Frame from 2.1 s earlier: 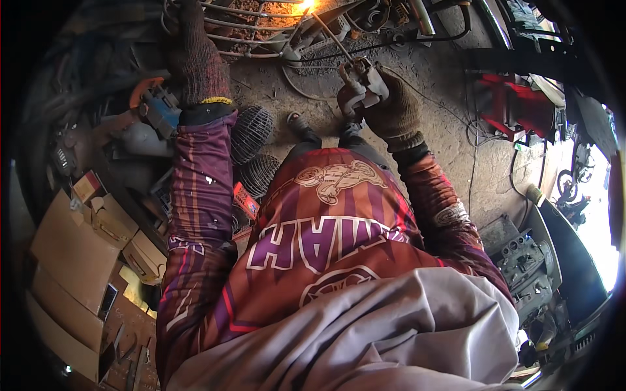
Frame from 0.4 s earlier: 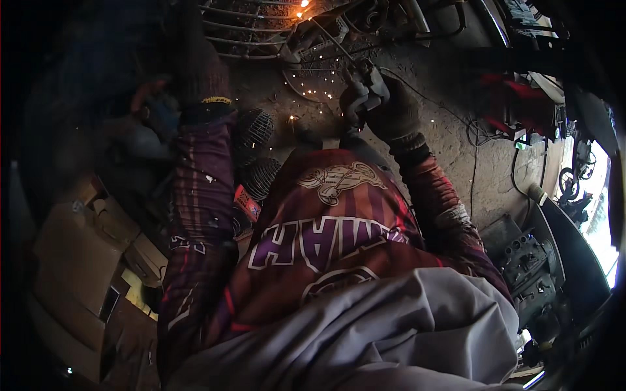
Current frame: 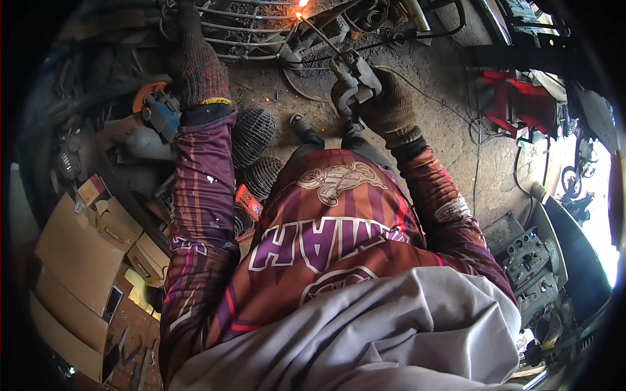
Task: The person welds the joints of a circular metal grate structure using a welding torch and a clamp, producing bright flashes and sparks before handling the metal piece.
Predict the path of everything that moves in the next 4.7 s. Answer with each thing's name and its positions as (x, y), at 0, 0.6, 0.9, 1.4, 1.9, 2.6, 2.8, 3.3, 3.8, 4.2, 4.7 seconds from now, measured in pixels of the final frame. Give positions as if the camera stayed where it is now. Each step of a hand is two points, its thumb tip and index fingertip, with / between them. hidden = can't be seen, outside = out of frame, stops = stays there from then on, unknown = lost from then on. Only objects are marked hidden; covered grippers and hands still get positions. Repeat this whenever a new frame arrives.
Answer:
curved metal wire grate: (241, 23) (240, 21) (243, 22) (245, 21) (227, 24) (243, 23) (246, 21) (242, 12) (213, 12) (235, 16) (233, 21)
welding electrode holder with rod: (356, 78) (356, 75) (370, 81) (360, 78) (359, 79) (367, 83) (370, 86) (382, 97) (382, 89) (364, 91) (350, 83)
left hand: (190, 21)/(176, 13) (187, 32)/(182, 10) (191, 27)/(183, 15) (198, 19)/(185, 15) (197, 28)/(181, 20) (189, 30)/(181, 22) (191, 19)/(198, 5) (181, 5)/outside (138, 38)/(152, 23) (189, 30)/(202, 16) (193, 23)/(193, 22)
right hand: (354, 96)/(361, 71) (355, 91)/(345, 62) (358, 92)/(370, 66) (350, 101)/(364, 66) (346, 99)/(354, 71) (355, 97)/(366, 70) (361, 102)/(372, 75) (378, 114)/(385, 82) (374, 110)/(385, 79) (364, 110)/(374, 78) (350, 102)/(359, 69)

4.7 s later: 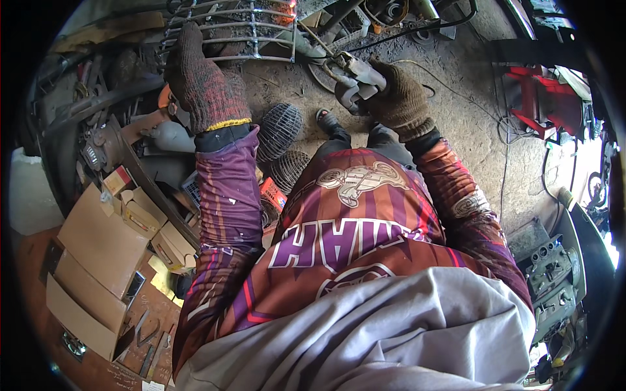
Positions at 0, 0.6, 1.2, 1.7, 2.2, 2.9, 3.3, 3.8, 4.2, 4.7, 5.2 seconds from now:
curved metal wire grate: (233, 24) (231, 25) (212, 23) (231, 27) (232, 27) (233, 27) (232, 29) (234, 29) (194, 27) (234, 28) (233, 26)
welding electrode holder with rod: (359, 77) (355, 74) (364, 72) (359, 76) (356, 74) (360, 67) (365, 65) (356, 68) (362, 67) (369, 67) (365, 71)
left hand: (193, 31)/(195, 29) (211, 39)/(197, 34) (186, 41)/(187, 28) (192, 29)/(194, 23) (195, 40)/(194, 32) (194, 48)/(193, 38) (196, 48)/(195, 40) (198, 47)/(195, 39) (205, 46)/(191, 41) (221, 55)/(198, 36) (196, 43)/(195, 40)
right hand: (360, 97)/(367, 63) (352, 98)/(358, 61) (363, 90)/(369, 64) (352, 101)/(363, 64) (357, 98)/(364, 58) (363, 92)/(368, 65) (360, 89)/(374, 58) (350, 99)/(355, 64) (354, 94)/(355, 72) (370, 68)/(364, 57) (363, 94)/(374, 65)

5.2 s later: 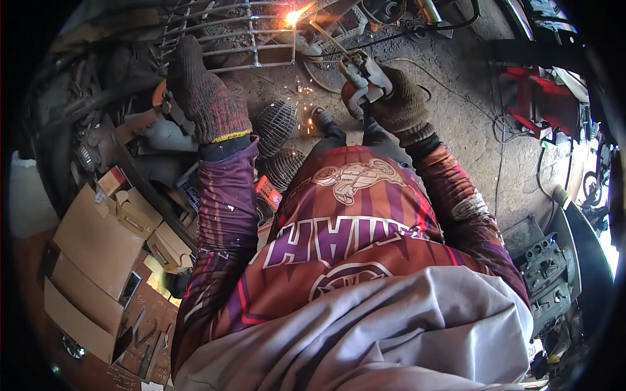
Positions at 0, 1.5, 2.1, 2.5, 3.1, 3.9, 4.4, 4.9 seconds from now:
left hand: (190, 48)/(189, 44) (203, 63)/(216, 51) (207, 69)/(212, 56) (206, 65)/(209, 56) (200, 55)/(207, 49) (210, 70)/(197, 63) (201, 60)/(200, 54) (201, 70)/(209, 57)
right hand: (364, 100)/(375, 70) (362, 101)/(373, 70) (356, 96)/(366, 66) (357, 103)/(356, 67) (360, 99)/(370, 69) (360, 92)/(355, 61) (357, 98)/(369, 66) (354, 96)/(357, 64)

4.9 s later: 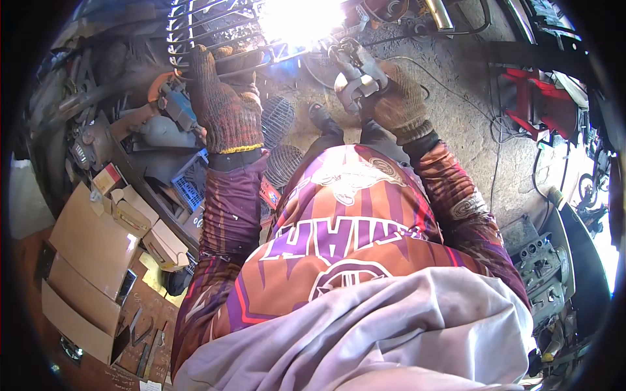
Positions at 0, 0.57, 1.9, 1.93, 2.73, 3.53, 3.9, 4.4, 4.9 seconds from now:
left hand: (199, 66)/(208, 52) (198, 56)/(193, 53) (204, 60)/(201, 56) (204, 63)/(202, 57) (206, 78)/(205, 53) (210, 55)/(207, 46) (228, 67)/(218, 43) (206, 102)/(214, 68) (229, 72)/(208, 48)
right hand: (355, 95)/(360, 63) (357, 98)/(367, 63) (361, 100)/(376, 67) (361, 101)/(376, 68) (356, 102)/(366, 67) (360, 102)/(374, 68) (360, 100)/(370, 67) (360, 96)/(365, 64) (362, 102)/(376, 69)

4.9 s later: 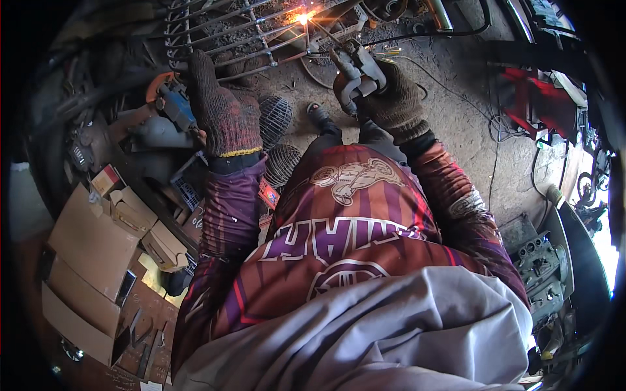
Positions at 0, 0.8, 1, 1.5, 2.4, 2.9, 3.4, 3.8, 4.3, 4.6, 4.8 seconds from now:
left hand: (219, 72)/(199, 49) (215, 67)/(199, 51) (200, 72)/(203, 55) (198, 68)/(196, 54) (200, 66)/(197, 57) (201, 59)/(202, 49) (198, 55)/(201, 42) (205, 64)/(193, 63) (210, 59)/(193, 49) (204, 58)/(197, 54) (192, 62)/(196, 50)
right hand: (354, 99)/(368, 65) (354, 96)/(366, 64) (347, 99)/(349, 59) (351, 94)/(360, 57) (353, 96)/(366, 60) (349, 94)/(353, 58) (357, 90)/(364, 60) (349, 94)/(366, 61) (347, 96)/(360, 63) (348, 92)/(347, 61) (345, 88)/(343, 61)

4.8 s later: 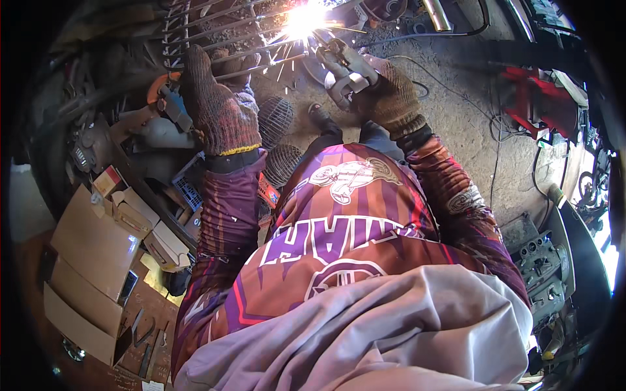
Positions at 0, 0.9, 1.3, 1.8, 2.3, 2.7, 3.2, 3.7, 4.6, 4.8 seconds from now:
curved metal wire grate: (234, 31) (234, 31) (233, 32) (227, 34) (232, 33) (240, 27) (239, 51) (223, 30) stops
welding electrode holder with rod: (348, 69) (355, 74) (352, 78) (353, 83) (362, 76) (393, 55) (393, 64) (379, 81) (349, 78) (348, 78)
left hand: (196, 61)/(200, 50) (222, 61)/(200, 49) (203, 62)/(202, 50) (197, 64)/(193, 55) (207, 60)/(200, 48) (204, 50)/(216, 47) (184, 45)/(193, 36) (184, 54)/(192, 49) (184, 48)/(190, 45) (182, 54)/(187, 49)
right hand: (344, 86)/(342, 60) (351, 100)/(365, 67) (349, 104)/(362, 68) (353, 99)/(349, 72) (355, 100)/(369, 64) (385, 83)/(395, 55) (397, 100)/(410, 78) (385, 109)/(391, 87) (355, 105)/(363, 81) (354, 105)/(361, 82)

